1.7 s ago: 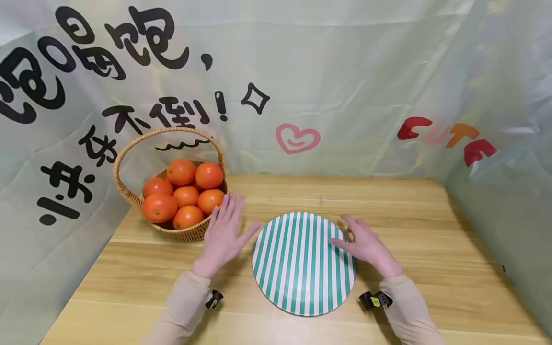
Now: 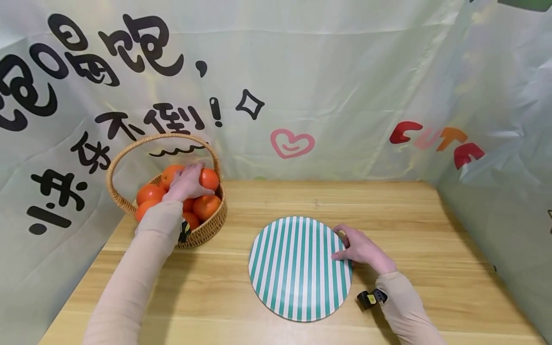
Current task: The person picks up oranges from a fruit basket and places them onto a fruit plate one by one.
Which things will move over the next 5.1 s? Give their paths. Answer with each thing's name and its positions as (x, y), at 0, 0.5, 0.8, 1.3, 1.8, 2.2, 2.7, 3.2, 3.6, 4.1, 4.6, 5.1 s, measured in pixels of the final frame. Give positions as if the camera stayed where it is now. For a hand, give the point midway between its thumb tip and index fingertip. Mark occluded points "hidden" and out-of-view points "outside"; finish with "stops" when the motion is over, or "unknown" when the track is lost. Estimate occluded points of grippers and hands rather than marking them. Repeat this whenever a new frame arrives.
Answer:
orange: (206, 180) (206, 180) (205, 180) (202, 178) (203, 174) (223, 181) (249, 197) (271, 217) (280, 226) stops
left hand: (213, 176) (212, 179) (211, 179) (207, 176) (211, 171) (231, 179) (259, 199) (281, 220) (290, 229) (291, 234) (287, 230) (287, 230)

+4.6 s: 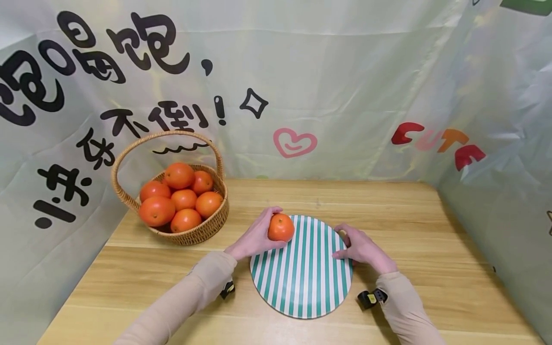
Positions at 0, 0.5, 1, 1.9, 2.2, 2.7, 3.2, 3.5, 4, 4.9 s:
left hand: (289, 228) (289, 228) (289, 228) (278, 214) (268, 207) (232, 193) (201, 186) (190, 185) (181, 191) (175, 201)

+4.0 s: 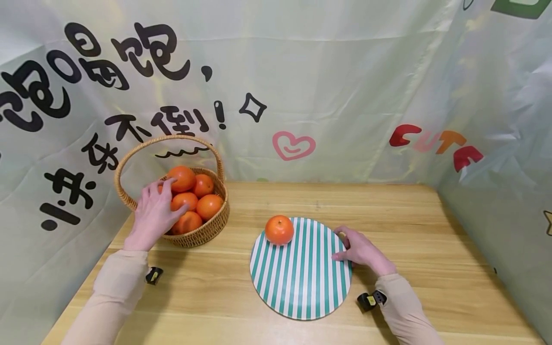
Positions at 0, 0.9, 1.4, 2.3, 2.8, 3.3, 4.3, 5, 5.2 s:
orange: hidden (162, 212) (162, 211) (169, 202) (182, 199) (196, 196) (232, 216) (263, 217) (273, 217)
left hand: (182, 193) (176, 203) (170, 210) (179, 201) (192, 196) (202, 194) (246, 217) (275, 219) (286, 218)

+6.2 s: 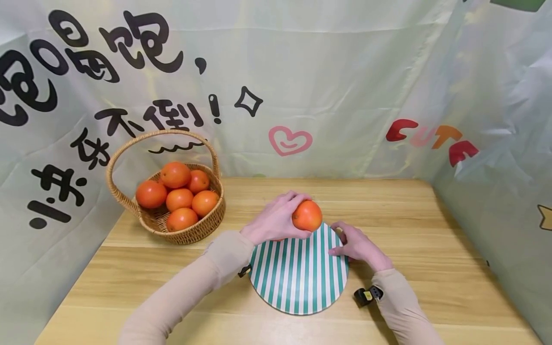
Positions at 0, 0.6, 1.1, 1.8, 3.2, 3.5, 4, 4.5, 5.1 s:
orange: (306, 216) (312, 223) (311, 226) (308, 225) stops
left hand: (317, 218) (322, 224) (320, 226) (319, 226) (317, 226) (317, 225) (315, 226) (315, 225) (305, 200)

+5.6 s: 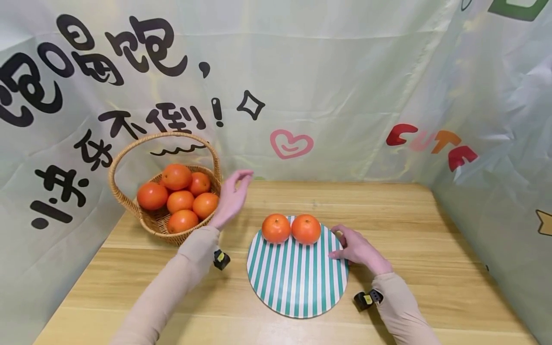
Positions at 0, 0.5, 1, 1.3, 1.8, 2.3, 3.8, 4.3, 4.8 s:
orange: (177, 177) (177, 177) (177, 177) (178, 176) (178, 176) (179, 176) (195, 181) (195, 180) (206, 184)
left hand: (256, 174) (209, 166) (187, 167) (186, 170) (181, 172) (184, 173) (199, 179) (200, 177) (214, 181)

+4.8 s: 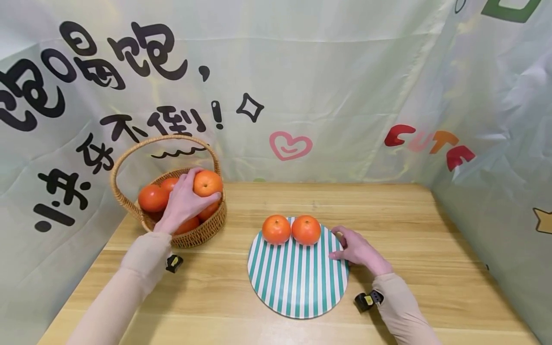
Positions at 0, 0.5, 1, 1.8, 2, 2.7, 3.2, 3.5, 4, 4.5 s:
orange: (207, 185) (234, 207) (248, 235) (255, 246) (256, 246) (259, 247) stops
left hand: (215, 183) (243, 206) (259, 233) (266, 246) (266, 246) (269, 247) (270, 247) (270, 247) (268, 245) (265, 236)

